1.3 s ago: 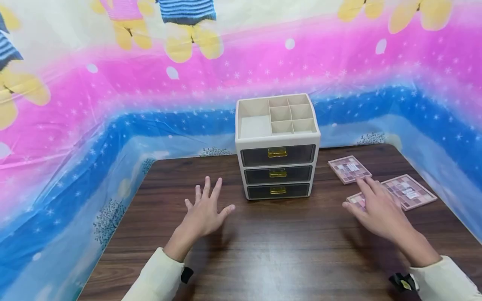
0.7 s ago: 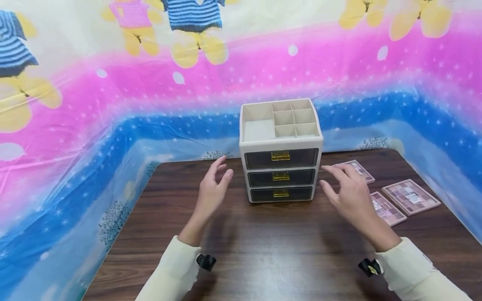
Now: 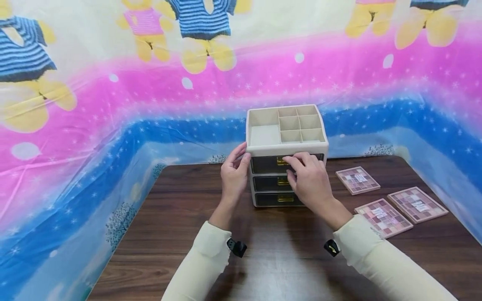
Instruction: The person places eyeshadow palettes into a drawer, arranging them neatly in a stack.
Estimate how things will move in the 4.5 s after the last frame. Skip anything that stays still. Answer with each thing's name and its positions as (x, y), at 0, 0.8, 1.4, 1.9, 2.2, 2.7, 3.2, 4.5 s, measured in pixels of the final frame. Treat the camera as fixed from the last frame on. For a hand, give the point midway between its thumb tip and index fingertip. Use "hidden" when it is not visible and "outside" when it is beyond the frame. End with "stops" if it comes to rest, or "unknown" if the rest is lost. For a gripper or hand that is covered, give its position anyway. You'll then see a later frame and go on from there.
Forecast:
clear plastic drawer with gold handle: (285, 162) (285, 166) (289, 175) (292, 183) stops
pink eyeshadow palette: (383, 218) (383, 218) (383, 218) (383, 218) (383, 218) (383, 218) (379, 215) (364, 190)
right hand: (279, 164) (277, 163) (279, 183) (282, 196) (294, 194) (354, 184) (366, 208) (354, 191)

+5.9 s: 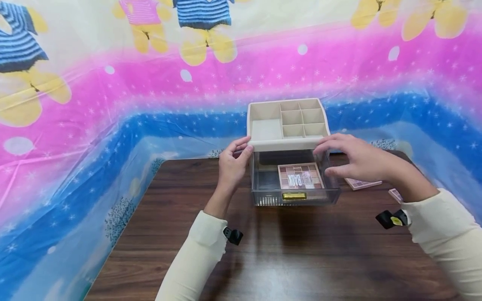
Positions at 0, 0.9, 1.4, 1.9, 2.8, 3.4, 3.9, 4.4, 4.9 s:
pink eyeshadow palette: (362, 181) (357, 175) (357, 175) (357, 175) (363, 154) (318, 169) (304, 177) stops
right hand: (311, 163) (347, 166) (345, 179) (348, 177) (355, 160) (316, 173) (314, 172) (361, 171) unknown

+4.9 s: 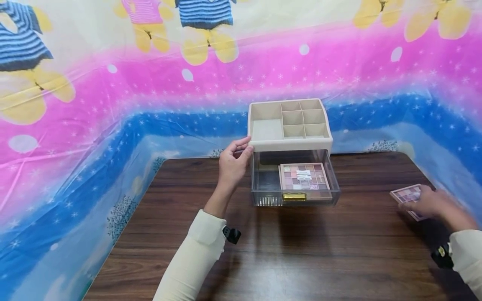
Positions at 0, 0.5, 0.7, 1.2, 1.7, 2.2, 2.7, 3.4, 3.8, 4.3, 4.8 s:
clear plastic drawer with gold handle: (294, 181) (294, 181) (294, 181) (294, 181) (294, 181) (294, 181) (294, 181) (293, 180) (294, 181) (294, 180) (292, 170)
pink eyeshadow palette: (417, 201) (416, 200) (415, 201) (388, 180) (347, 167) (305, 167) (299, 173) stops

